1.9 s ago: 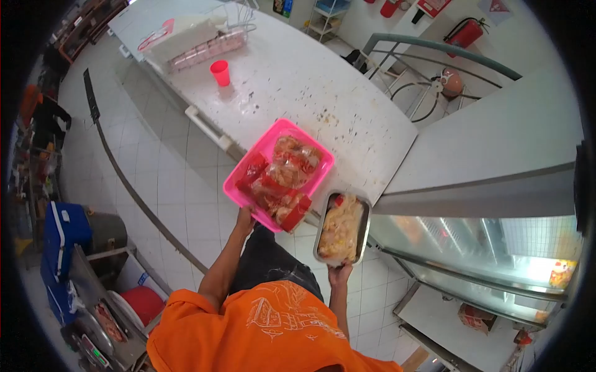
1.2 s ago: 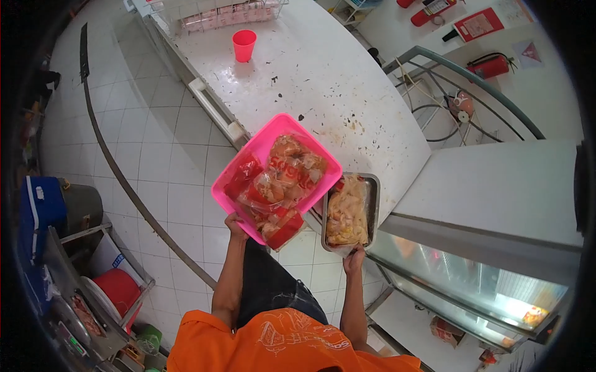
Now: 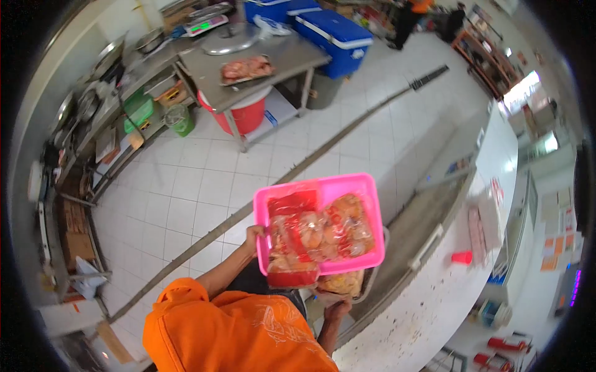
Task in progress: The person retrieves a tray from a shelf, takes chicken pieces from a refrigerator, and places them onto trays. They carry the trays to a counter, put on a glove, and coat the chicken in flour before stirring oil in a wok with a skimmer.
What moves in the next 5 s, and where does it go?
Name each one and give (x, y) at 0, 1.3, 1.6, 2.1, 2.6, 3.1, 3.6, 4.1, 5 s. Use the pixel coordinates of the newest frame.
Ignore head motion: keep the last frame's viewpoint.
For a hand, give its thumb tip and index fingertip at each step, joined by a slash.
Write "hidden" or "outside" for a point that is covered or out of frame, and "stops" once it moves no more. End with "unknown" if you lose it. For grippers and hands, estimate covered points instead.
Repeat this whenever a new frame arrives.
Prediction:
pink plastic tray with bagged chicken: (319, 226) (314, 243) (315, 245) (320, 233) (349, 122) (328, 67) stops
steel tray of pale chicken: (343, 283) (377, 264) (383, 273) (400, 338) (449, 246) (443, 207) (204, 162) (196, 98) (196, 98)
wire-handled mesh skimmer: hidden (51, 184) (51, 184) (51, 184) (51, 184) (51, 184) (51, 184) (51, 184) (39, 178)
left hand: (262, 229)/(270, 231) (284, 305)/(287, 285) (288, 322)/(291, 294) (315, 310)/(313, 307) (382, 179)/(376, 174) (371, 193)/(368, 208) (178, 319)/(184, 313) (90, 363)/(93, 356) (50, 250)/(54, 251)
right hand: (345, 293)/(344, 282) (387, 280)/(376, 271) (392, 292)/(387, 284) (397, 360)/(395, 350) (451, 287)/(443, 265) (468, 254)/(451, 234) (245, 183)/(244, 177) (94, 241)/(104, 243) (39, 269)/(42, 276)

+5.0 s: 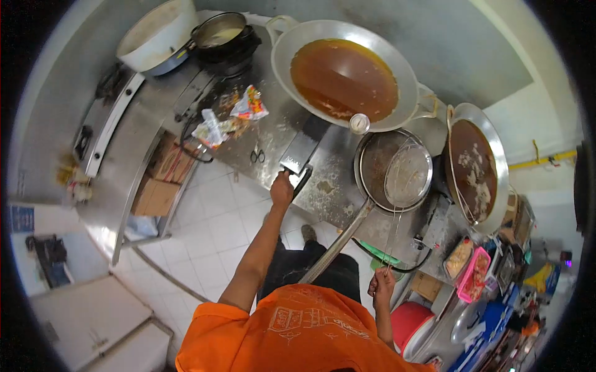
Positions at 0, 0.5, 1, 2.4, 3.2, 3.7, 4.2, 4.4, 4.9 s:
wire-handled mesh skimmer: (407, 176) (432, 138) (406, 66) (343, 67) (413, 163) (402, 178) (405, 67) (378, 69) (313, 64)
left hand: (288, 172)/(286, 173) (284, 166)/(292, 177) (287, 168)/(283, 172) (342, 212)/(342, 219) (337, 202)/(338, 207) (314, 207)/(316, 209) (311, 193)/(312, 200) (312, 199)/(314, 203) (316, 207)/(321, 207)
right hand: (379, 265)/(378, 273) (383, 234)/(380, 246) (417, 134)/(421, 145) (389, 117)/(399, 129) (411, 241)/(415, 234) (389, 251)/(396, 246) (429, 127)/(432, 125) (411, 109)/(411, 106) (377, 103)/(378, 105)

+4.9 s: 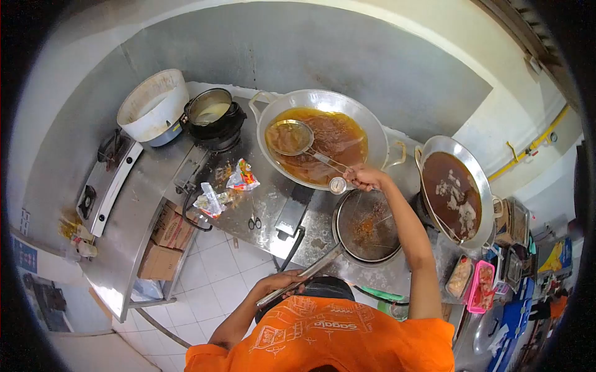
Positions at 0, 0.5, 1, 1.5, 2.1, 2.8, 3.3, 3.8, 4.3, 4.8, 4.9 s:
wire-handled mesh skimmer: (290, 138) (365, 148) (388, 223) (390, 149) (325, 150) (332, 157) (390, 215) (391, 225) (401, 143) (337, 148) (322, 152)
left hand: (306, 275)/(311, 273) (308, 276)/(310, 276) (331, 195)/(318, 202) (303, 232)/(295, 239) (231, 304)/(234, 311) (235, 281)/(235, 286) (227, 277)/(225, 280) (225, 272)/(225, 275) (233, 278)/(235, 281) (237, 293)/(238, 296) (238, 299)/(239, 303)
right hand: (348, 175)/(349, 177) (409, 229)/(412, 232) (397, 296)/(403, 292) (406, 232)/(406, 237) (372, 175)/(381, 177) (389, 210)/(396, 216) (399, 291)/(403, 288) (394, 296)/(400, 288) (412, 215)/(413, 216) (370, 175)/(372, 178) (365, 176)/(369, 178)

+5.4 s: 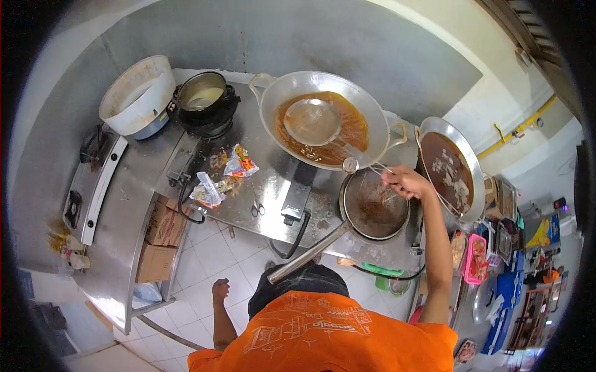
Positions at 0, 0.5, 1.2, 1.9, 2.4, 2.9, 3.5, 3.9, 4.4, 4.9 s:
steel tray of pale chicken: (458, 249) (458, 249) (458, 249) (453, 249) (452, 261) (463, 326) (469, 324) stops
wire-handled mesh skimmer: (312, 122) (394, 193) (373, 206) stops
clear rectangular tub of flour: hidden hidden hidden hidden hidden hidden hidden (433, 277) (429, 289) (454, 319)
left hand: (227, 278)/(227, 279) (231, 277)/(231, 279) (284, 286)/(284, 284) (414, 286)/(410, 288) (455, 253)/(449, 255) (470, 315)/(465, 312) (415, 301)/(411, 302) (401, 296)/(398, 297) (410, 275)/(408, 271) (436, 319)/(434, 315)
right hand: (387, 175)/(391, 182) (402, 274)/(401, 271) (409, 305)/(401, 304) (459, 267)/(460, 268) (457, 279)/(458, 277) (461, 336)/(460, 336) (427, 296)/(427, 294) (427, 274)/(428, 273) (427, 305)/(426, 304) (446, 352)/(447, 352)

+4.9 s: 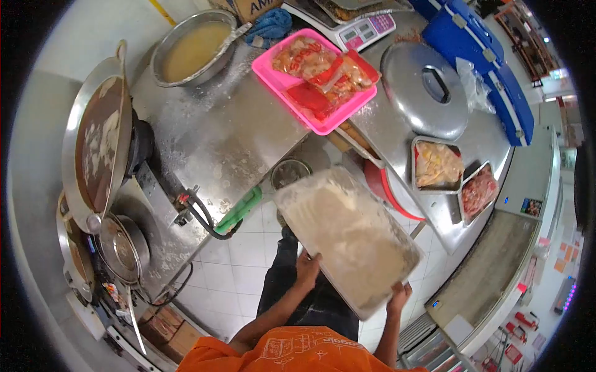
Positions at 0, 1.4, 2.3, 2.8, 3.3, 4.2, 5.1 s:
pink plastic tray with bagged chicken: (315, 80) (316, 74) (396, 88) (397, 77) (389, 73) stops
clear rectangular tub of flour: (346, 240) (239, 162) (255, 147) (257, 102) (250, 103) stops
crumpled clear plastic glove: hidden hidden hidden hidden hidden (351, 153) (341, 232)
left hand: (319, 252)/(315, 243) (209, 208)/(205, 201) (231, 197)/(234, 199) (281, 149)/(280, 150) (270, 146)/(280, 142) (271, 207)/(274, 198) (278, 198)/(271, 194)
right hand: (396, 280)/(396, 279) (358, 112)/(357, 116) (438, 63)/(436, 63) (425, 44)/(424, 44) (401, 18)/(401, 13) (370, 159)/(368, 146) (348, 233)/(348, 229)

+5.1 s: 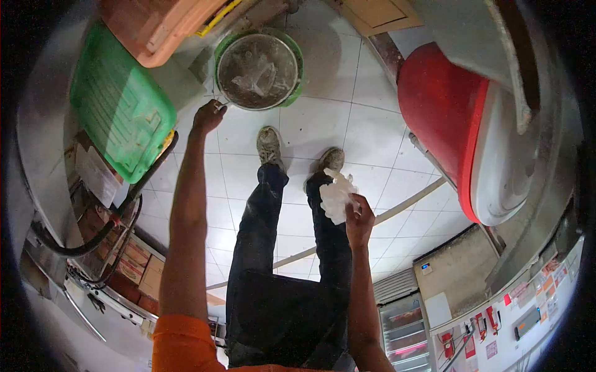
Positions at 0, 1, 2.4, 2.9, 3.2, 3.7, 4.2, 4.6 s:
round flour sieve: (258, 71) (223, 74) hidden hidden hidden hidden hidden hidden
left hand: (226, 108)/(216, 101) (225, 141)/(220, 129) unknown
right hand: (350, 201)/(352, 192) (330, 206)/(333, 195) (332, 321)/(332, 313) outside/(428, 371) outside (488, 349)/(490, 344) (540, 315)/(541, 314) (544, 297)/(544, 296)

